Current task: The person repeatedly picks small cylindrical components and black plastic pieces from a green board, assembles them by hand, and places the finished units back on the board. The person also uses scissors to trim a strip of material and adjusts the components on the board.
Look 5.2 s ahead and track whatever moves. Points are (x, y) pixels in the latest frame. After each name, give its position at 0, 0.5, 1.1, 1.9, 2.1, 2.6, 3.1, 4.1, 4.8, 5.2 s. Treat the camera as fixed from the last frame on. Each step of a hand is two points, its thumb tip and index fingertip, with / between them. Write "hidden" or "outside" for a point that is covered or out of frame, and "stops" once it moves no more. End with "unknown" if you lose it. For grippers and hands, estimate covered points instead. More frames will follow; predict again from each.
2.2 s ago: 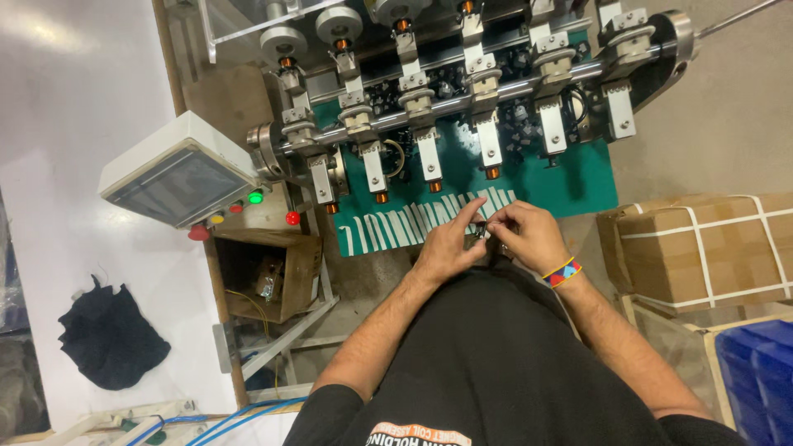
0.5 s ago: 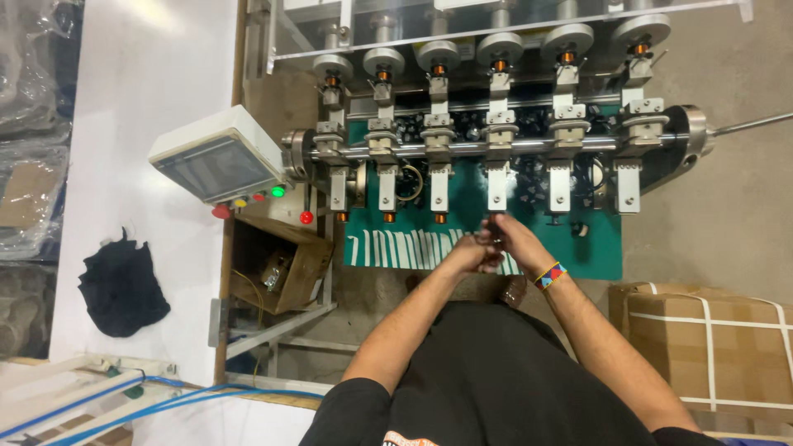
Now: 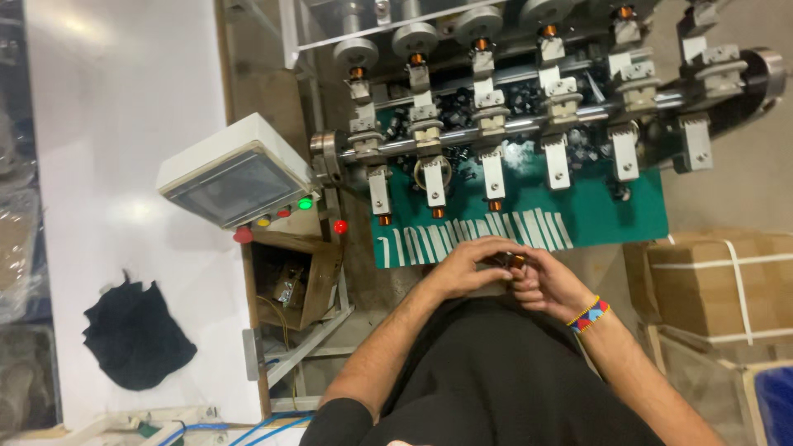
copper-wound bobbin: (514, 260) (530, 270) (520, 228) (544, 238) (533, 243) (514, 248) (524, 252) (603, 205) stops
copper-wound bobbin: (494, 206) (494, 206) (494, 206) (494, 206) (494, 206) (494, 206) (494, 206) (494, 206) (509, 262) (509, 270)
white tape strip: hidden hidden (560, 226) (558, 261) (539, 255) (520, 250) (524, 252) hidden hidden hidden
left hand: (508, 275)/(521, 247) (516, 272)/(524, 255) (518, 240)/(509, 223) (542, 251)/(545, 216) (530, 251)/(533, 226) (498, 246)/(511, 241) (520, 260)/(514, 217) (487, 215)/(491, 212) (496, 271)/(504, 247) (499, 277)/(502, 256)
right hand: (524, 247)/(524, 275) (536, 255)/(533, 257) (541, 254)/(532, 252) (547, 233)/(546, 219) (542, 257)/(540, 254) (529, 247)/(528, 240) (530, 267)/(531, 246) (490, 219)/(477, 211) (515, 248)/(515, 281) (520, 249)/(520, 254)

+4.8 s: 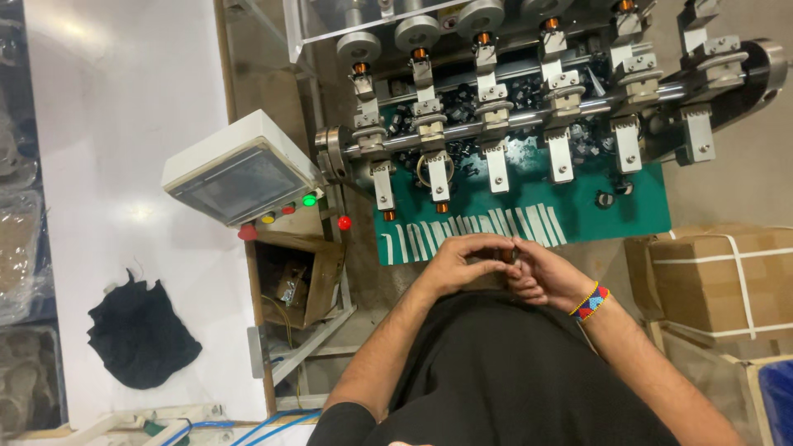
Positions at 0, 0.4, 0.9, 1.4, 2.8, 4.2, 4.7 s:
copper-wound bobbin: (513, 255) (513, 264) (510, 222) (508, 240) (517, 242) (583, 202) (583, 202)
copper-wound bobbin: (442, 206) (442, 206) (442, 206) (442, 206) (442, 206) (442, 206) (475, 251)
white tape strip: hidden hidden (555, 220) (547, 218) (525, 240) hidden hidden
left hand: (500, 265)/(508, 242) (502, 272)/(505, 251) (508, 234)/(498, 217) (509, 252)/(497, 231) (513, 259)/(516, 210) (447, 216)/(449, 217) (460, 256)/(456, 237)
right hand: (518, 242)/(519, 275) (523, 243)/(524, 248) (529, 251)/(525, 256) (537, 236)/(535, 233) (533, 237)/(529, 227) (455, 217)/(446, 209) (485, 240)/(487, 266)

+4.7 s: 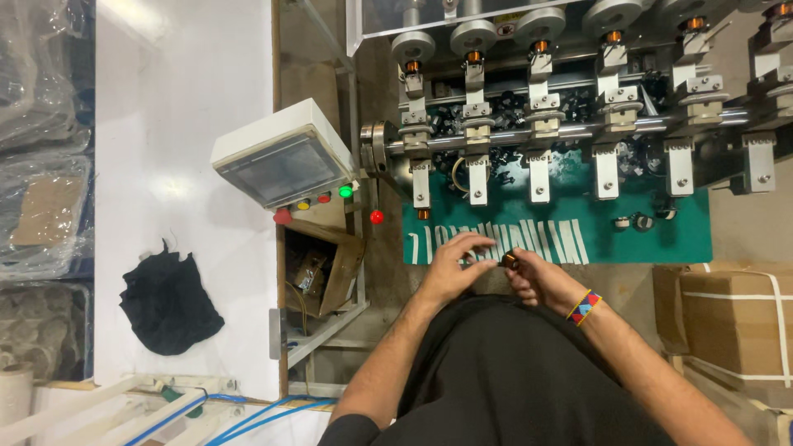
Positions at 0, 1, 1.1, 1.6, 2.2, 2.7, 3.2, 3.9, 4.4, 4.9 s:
copper-wound bobbin: (509, 260) (596, 237) (595, 230) (548, 246) (492, 255) (561, 250) (576, 236) (596, 261) (597, 257) (616, 227)
white tape strip: (579, 240) (579, 240) (579, 240) (579, 240) (566, 235) (558, 252) (574, 247) (585, 262) hidden hidden
left hand: (491, 264)/(489, 244) (572, 249)/(566, 227) (573, 244)/(565, 222) (531, 255)/(522, 239) (493, 268)/(484, 247) (545, 263)/(557, 236) (554, 243)/(556, 229) (578, 277)/(570, 235) (467, 220)/(457, 221) (403, 216)/(402, 215)
right hand: (517, 250)/(515, 277) (594, 245)/(594, 251) (587, 259)/(584, 264) (548, 278)/(546, 289) (560, 240)/(561, 237) (553, 251)/(558, 234) (595, 257)/(592, 258) (590, 252)/(589, 247) (594, 253)/(599, 246) (489, 246)/(493, 227)

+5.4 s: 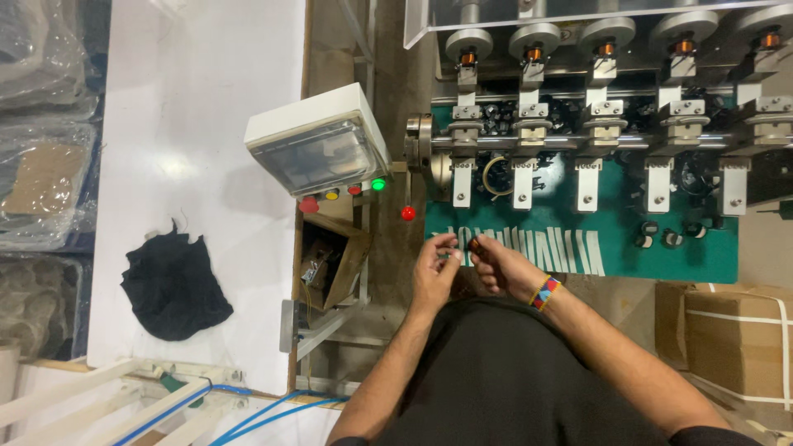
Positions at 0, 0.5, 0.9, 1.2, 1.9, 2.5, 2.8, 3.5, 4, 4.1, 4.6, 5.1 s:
copper-wound bobbin: (475, 245) (582, 249) (636, 266) (627, 253) (564, 264) (592, 265) (592, 263) (689, 282) (653, 234) (648, 228) hidden hidden
white tape strip: (595, 253) (595, 253) (595, 253) (595, 253) (596, 249) (569, 284) (573, 276) (630, 281) hidden hidden hidden hidden
left hand: (463, 255)/(457, 235) (557, 258)/(563, 236) (591, 274)/(589, 254) (587, 263)/(578, 245) (548, 279)/(542, 258) (564, 277)/(574, 253) (558, 263)/(565, 252) (632, 289)/(640, 241) (628, 227)/(623, 222) (614, 224)/(611, 212) (651, 218)/(675, 181) (619, 214)/(625, 183)
right hand: (483, 238)/(479, 262) (577, 255)/(563, 283) (617, 258)/(614, 265) (597, 287)/(595, 302) (588, 269)/(588, 263) (575, 293)/(578, 283) (593, 289)/(595, 286) (645, 277)/(642, 271) (669, 267)/(664, 262) (667, 284)/(664, 280) (675, 343)/(667, 343) (667, 371)/(662, 371)

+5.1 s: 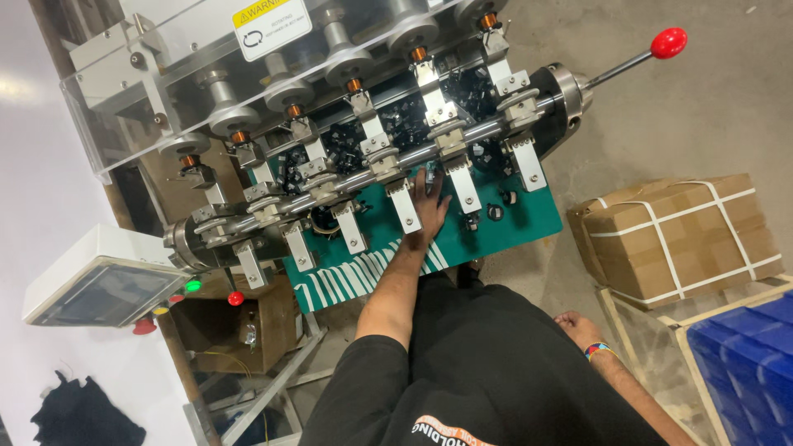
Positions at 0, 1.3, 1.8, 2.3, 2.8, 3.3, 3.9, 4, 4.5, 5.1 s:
empty black plastic bobbin: hidden hidden hidden (493, 238) (524, 202) (529, 191) stops
empty black plastic bobbin: hidden hidden hidden hidden hidden (457, 257) (431, 223) (429, 216) (387, 273) (401, 236)
handful of black bobbins: (431, 177) (408, 250) (403, 231) (460, 255) (474, 271) (456, 275) (409, 289) (399, 293) (373, 286) (357, 301)
left hand: (450, 197)/(440, 169) (399, 220)/(426, 220) (406, 203)/(409, 191) (477, 225)/(487, 234) (478, 247)/(485, 240) (456, 242)/(463, 239) (411, 259)/(422, 251) (402, 271)/(407, 252) (388, 287)/(375, 266) (366, 292)/(364, 272)
right hand: (553, 314)/(552, 313) (438, 227)/(443, 211) (463, 239)/(467, 220) (486, 244)/(497, 215) (519, 196)/(513, 192) (496, 219)/(486, 213) (439, 226)/(433, 225) (432, 225)/(429, 222) (407, 259)/(400, 256) (406, 231)/(403, 234)

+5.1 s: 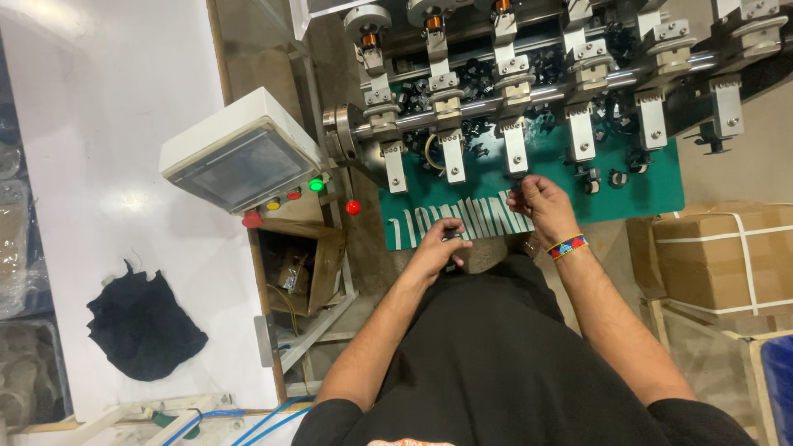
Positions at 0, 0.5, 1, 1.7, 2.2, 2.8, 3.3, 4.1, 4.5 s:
empty black plastic bobbin: hidden (449, 230) (463, 214) (475, 193) (478, 190) (478, 186) (473, 187) stops
empty black plastic bobbin: hidden hidden (441, 258) (433, 244) (457, 239) (458, 244) (451, 244) (420, 225) (425, 194)
handful of black bobbins: (451, 248) (437, 259) hidden hidden hidden hidden hidden hidden hidden
left hand: (466, 239)/(461, 221) (450, 232)/(453, 232) (455, 211)/(462, 219) (441, 245)/(443, 232) (452, 226)/(459, 226) (450, 232)/(461, 232) (443, 234)/(454, 236) (405, 219)/(412, 212) (419, 236)/(429, 238)
right hand: (528, 181)/(519, 186) (535, 179)/(525, 186) (463, 228)/(465, 208) (492, 190)/(484, 192) (501, 183)/(494, 186) (498, 184)/(490, 188) (482, 187)/(479, 189) (424, 228)/(420, 217) (431, 194)/(432, 194)

